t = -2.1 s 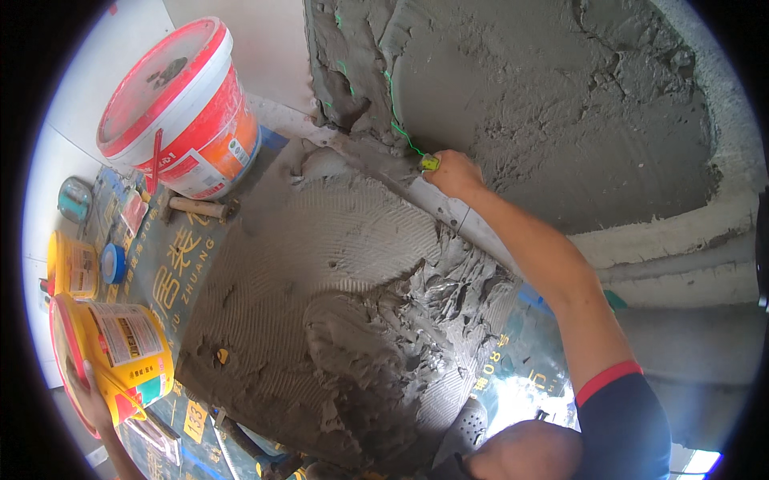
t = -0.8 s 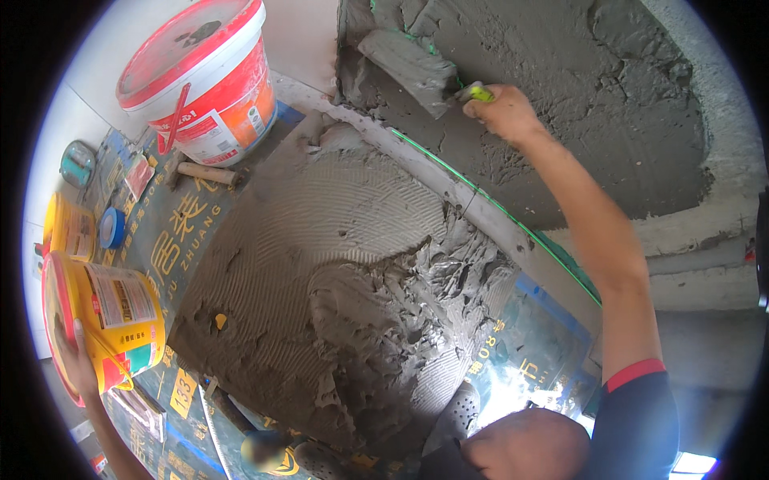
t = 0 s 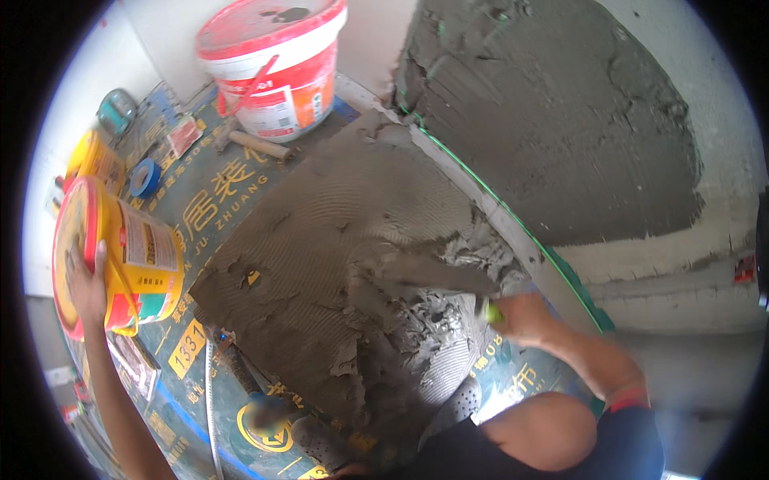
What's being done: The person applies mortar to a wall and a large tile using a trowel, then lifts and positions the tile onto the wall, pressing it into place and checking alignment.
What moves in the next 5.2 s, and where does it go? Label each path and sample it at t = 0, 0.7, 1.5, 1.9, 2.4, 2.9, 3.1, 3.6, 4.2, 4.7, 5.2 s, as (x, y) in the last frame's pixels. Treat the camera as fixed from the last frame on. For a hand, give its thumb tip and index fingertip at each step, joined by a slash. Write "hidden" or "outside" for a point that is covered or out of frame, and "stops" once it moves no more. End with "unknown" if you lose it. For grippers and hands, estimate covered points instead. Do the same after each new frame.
steel trowel with yellow-green handle: (447, 282) (454, 272) (432, 94) (425, 85) (439, 52) (474, 39) (517, 62) (439, 285) (454, 276) (482, 155) (442, 150)
right hand: (493, 319)/(499, 311) (483, 321)/(489, 307) (451, 125)/(455, 128) (445, 115)/(456, 118) (460, 95)/(469, 95) (500, 93)/(509, 99) (543, 122)/(552, 128) (473, 339)/(483, 326) (476, 320)/(486, 307) (493, 203)/(498, 201) (467, 168)/(467, 174)

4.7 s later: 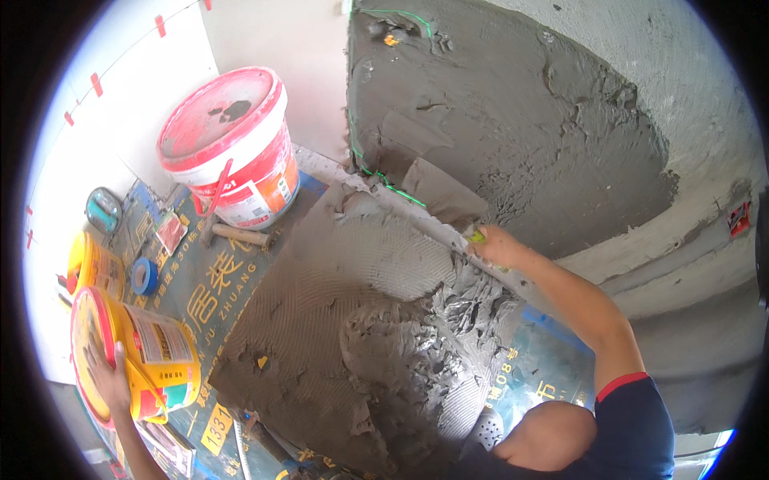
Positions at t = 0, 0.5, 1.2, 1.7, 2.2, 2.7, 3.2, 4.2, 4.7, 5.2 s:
steel trowel with yellow-green handle: (449, 203) (414, 205) (376, 188) (386, 178) (422, 163) (489, 350) (529, 377) (478, 327) (454, 328) (458, 327)
small white plastic tile leveling clip: hidden hidden hidden hidden hidden hidden (333, 160) (398, 206) (430, 245) (384, 257)
left hand: (113, 346)/(87, 334) (108, 352)/(88, 340) (106, 357)/(87, 341) (108, 353)/(88, 338) (111, 350)/(89, 337) (302, 197)/(297, 194) (335, 159)/(325, 162) (385, 215)/(380, 214) (417, 261)/(417, 262) (373, 273)/(367, 273)
right hand: (470, 248)/(476, 243) (441, 216)/(443, 221) (404, 203)/(410, 196) (416, 192)/(420, 182) (471, 203)/(477, 195) (507, 392)/(500, 387) (538, 403)/(537, 415) (508, 368)/(508, 359) (480, 376)/(483, 370) (494, 383)/(490, 367)

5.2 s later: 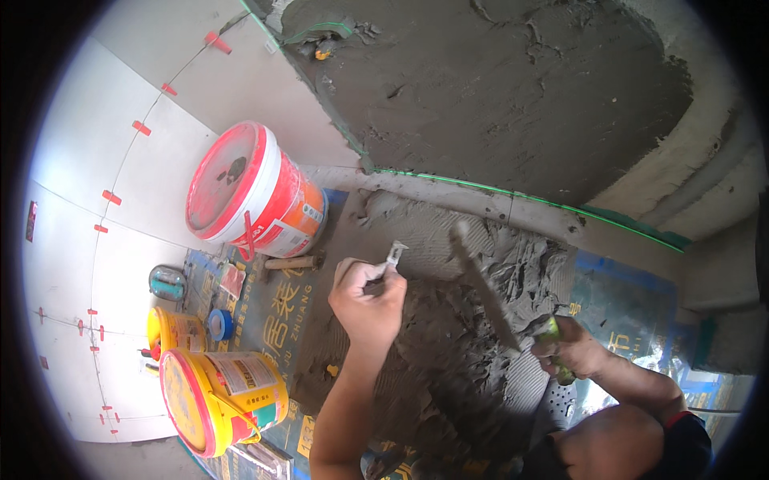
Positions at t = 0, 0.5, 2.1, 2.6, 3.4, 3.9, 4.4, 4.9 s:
steel trowel with yellow-green handle: (495, 300) (510, 343) (505, 299) (456, 118) (328, 47) (339, 25) (536, 267) (502, 237)
small white plastic tile leveling clip: (394, 254) (301, 253) hidden hidden hidden hidden hidden hidden
left hand: (389, 272)/(381, 275) (289, 262)/(292, 262) (243, 161)/(236, 159) (266, 184)/(224, 174) stops
right hand: (540, 354)/(537, 335) (560, 377)/(557, 380) (547, 352)/(540, 331) (538, 194)/(546, 183) (379, 22)/(400, 16) (406, 13)/(424, 12) (530, 307)/(523, 283) (553, 277)/(559, 258)

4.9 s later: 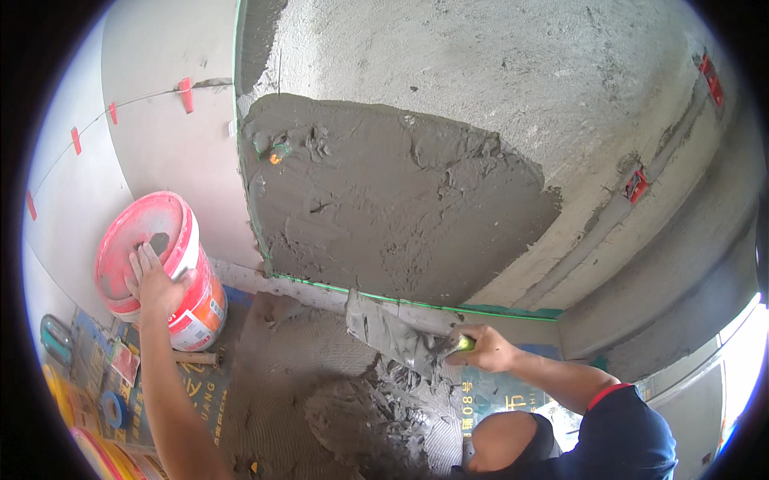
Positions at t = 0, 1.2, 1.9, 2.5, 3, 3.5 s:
steel trowel with yellow-green handle: (402, 337) (306, 244) (279, 233) (272, 174) (271, 178) (266, 180)
right hand: (451, 362)/(453, 347) (337, 303)/(344, 297) (262, 280)/(276, 270) (250, 218)/(261, 218) (253, 229)/(263, 227) (247, 237)/(252, 231)

